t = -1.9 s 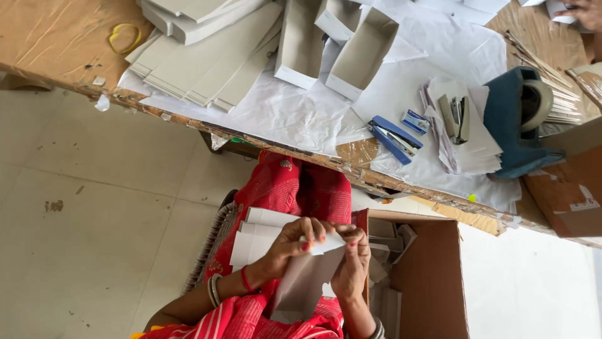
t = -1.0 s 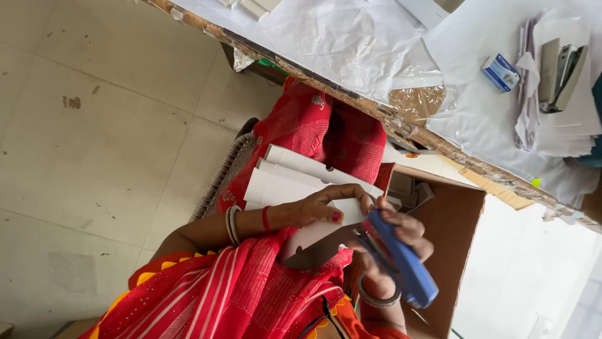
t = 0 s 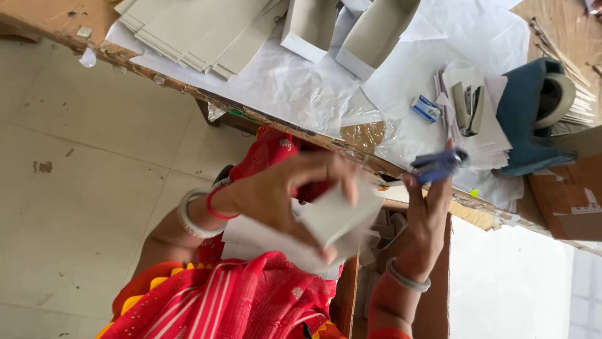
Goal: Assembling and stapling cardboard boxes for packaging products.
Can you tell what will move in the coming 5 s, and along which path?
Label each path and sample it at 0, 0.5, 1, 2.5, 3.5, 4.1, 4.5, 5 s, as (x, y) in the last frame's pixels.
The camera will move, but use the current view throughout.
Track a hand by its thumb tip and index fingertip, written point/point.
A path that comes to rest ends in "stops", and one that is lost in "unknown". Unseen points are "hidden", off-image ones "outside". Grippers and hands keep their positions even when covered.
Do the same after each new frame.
blue stapler: (436, 167) (425, 126) (425, 126) (425, 126) (402, 241) (365, 247) (399, 195) (382, 116)
white cardboard box tray: (339, 217) outside stops
white cardboard box tray: (259, 242) (303, 244) (303, 221) (322, 242) (311, 247) (303, 248) (312, 248) (402, 158)
left hand: (330, 248)/(351, 183) (302, 217)/(307, 210) (284, 237)/(295, 218) (334, 232)/(333, 213) (322, 237)/(341, 224) (309, 237)/(344, 205) (315, 256)/(335, 230) (331, 238)/(313, 190)
right hand: (407, 179)/(437, 156) (329, 222)/(333, 204) (314, 241)/(313, 222) (375, 217)/(361, 214) (377, 252)/(403, 222) (334, 253)/(367, 236) (372, 215)/(393, 170) (398, 175)/(415, 137)

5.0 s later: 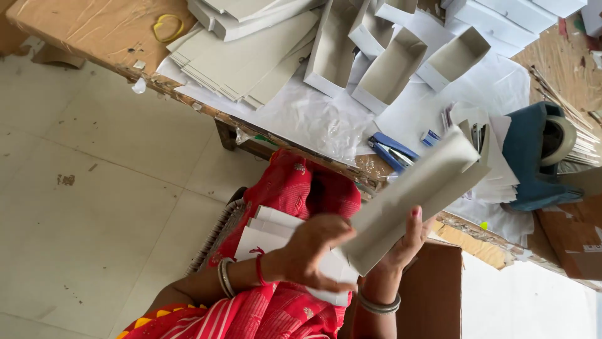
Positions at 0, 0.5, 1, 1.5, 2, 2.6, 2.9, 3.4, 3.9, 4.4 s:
blue stapler: (392, 152) (392, 152) (392, 152) (398, 152) (368, 274) (343, 287) (362, 286) (429, 216) (419, 167) (402, 157)
white cardboard box tray: (414, 201) (327, 273) (319, 285) (320, 282) (316, 282) (300, 302) (313, 292) (312, 272) (426, 68) (426, 68)
small blue staple box: (431, 138) (431, 138) (431, 138) (431, 138) (431, 138) (431, 138) (431, 138) (431, 138) (431, 138) (446, 142)
left hand: (342, 271)/(329, 221) (332, 255)/(344, 226) (328, 262)/(330, 258) (324, 261)/(342, 259) (324, 263)/(343, 260) (319, 282)/(343, 274) (315, 265)/(351, 243) (308, 278)/(333, 244) (357, 217)/(361, 210) (401, 176)/(415, 147)
right hand: (409, 216)/(427, 183) (366, 260)/(354, 240) (374, 258)/(365, 256) (398, 164)/(415, 144) (355, 290)/(388, 269) (315, 291)/(344, 277) (333, 293)/(363, 275) (395, 226)/(416, 197) (455, 194)/(479, 175) (460, 165)/(464, 146)

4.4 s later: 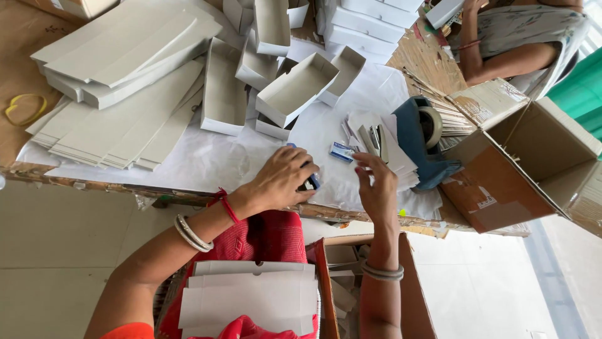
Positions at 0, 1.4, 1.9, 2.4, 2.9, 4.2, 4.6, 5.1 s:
blue stapler: (309, 177) (292, 168) (292, 168) (292, 168) (292, 168) (292, 168) (292, 168) (293, 162)
small blue staple box: (342, 153) (300, 258) (300, 257) (307, 257) (285, 261) (300, 247) (288, 266) (400, 176)
left hand: (315, 195)/(318, 164) (285, 271)/(288, 246) (285, 275)/(281, 256) (281, 273)/(278, 254) (253, 262)/(254, 265) (274, 241)/(284, 232) (274, 259)/(278, 253) (279, 171)/(295, 160)
right hand: (361, 169)/(359, 152) (312, 271)/(315, 264) (315, 266)/(312, 259) (320, 265)/(312, 263) (295, 268)/(290, 268) (311, 257)/(320, 237) (299, 276)/(306, 253) (343, 196)/(354, 185)

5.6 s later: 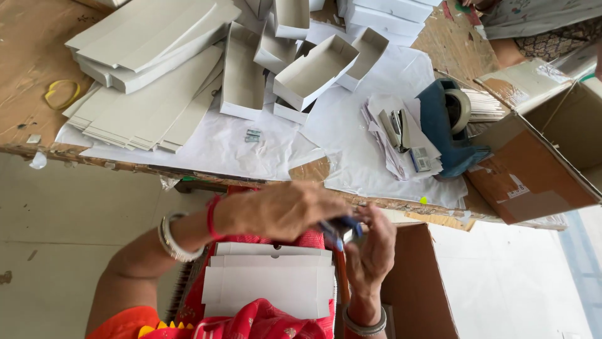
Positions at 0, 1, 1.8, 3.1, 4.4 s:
blue stapler: (340, 229) (298, 280) (294, 282) (289, 295) (350, 266)
strip of metal staples: (252, 138) (252, 138) (257, 142) (278, 243) hidden
left hand: (328, 219)/(351, 207) (291, 256)/(298, 247) (257, 150)/(261, 148) (272, 238)/(296, 233) (317, 281)/(345, 275)
right hand: (348, 233)/(371, 211) (304, 296)/(289, 263) (313, 247)/(290, 244) (292, 265)/(277, 254) (378, 254)/(362, 236)

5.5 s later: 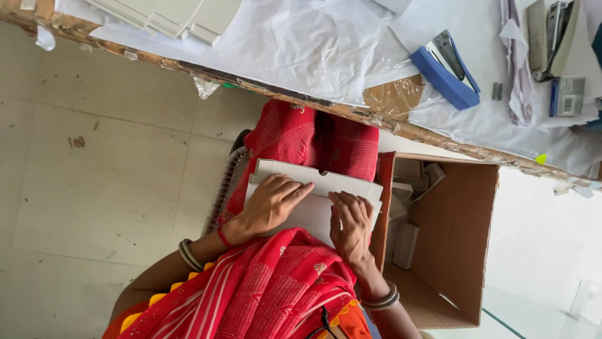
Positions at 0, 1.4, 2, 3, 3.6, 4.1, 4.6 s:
blue stapler: (446, 72) (446, 72) (446, 72) (446, 72) (388, 85) (473, 176) (364, 275)
white cardboard box tray: (310, 215) (364, 223) (340, 246) (312, 268) (305, 274) (297, 262) (284, 268)
left hand: (297, 197)/(309, 182) (313, 194)/(344, 178) (340, 216)/(344, 173) (302, 219)/(327, 214) (315, 221)/(336, 209) (316, 217)/(343, 201) (320, 236)/(357, 210)
right hand: (334, 206)/(331, 192) (359, 178)/(350, 169) (369, 210)/(393, 163) (418, 119)/(408, 110) (414, 84)/(403, 52) (462, 190)/(472, 142) (319, 250)/(350, 232)

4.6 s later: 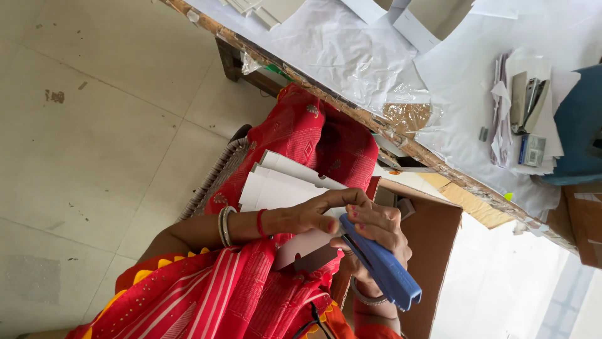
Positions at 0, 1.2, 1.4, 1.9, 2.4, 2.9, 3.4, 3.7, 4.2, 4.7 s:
blue stapler: (380, 263) (410, 84) stops
white cardboard box tray: (309, 247) (280, 181) (261, 168) (267, 151) (275, 140) (276, 150) (261, 160) (259, 164) (264, 167) (271, 155)
white cardboard box tray: (433, 21) (433, 21) outside outside outside outside outside outside hidden hidden
white cardboard box tray: (370, 9) (370, 9) (370, 9) (370, 9) (370, 9) (370, 9) (370, 9) outside outside outside
left hand: (335, 228)/(365, 214) (257, 167)/(284, 128) (239, 150)/(264, 120) (239, 136)/(263, 110) (250, 124)/(269, 109) (256, 135)/(275, 117) (238, 142)/(258, 120) (233, 147)/(254, 120) (241, 148)/(264, 124) (191, 129)/(241, 83)
right hand: (330, 243)/(363, 229) (403, 21)/outside (394, 3)/outside outside outside outside outside outside outside (330, 187)/(347, 175)

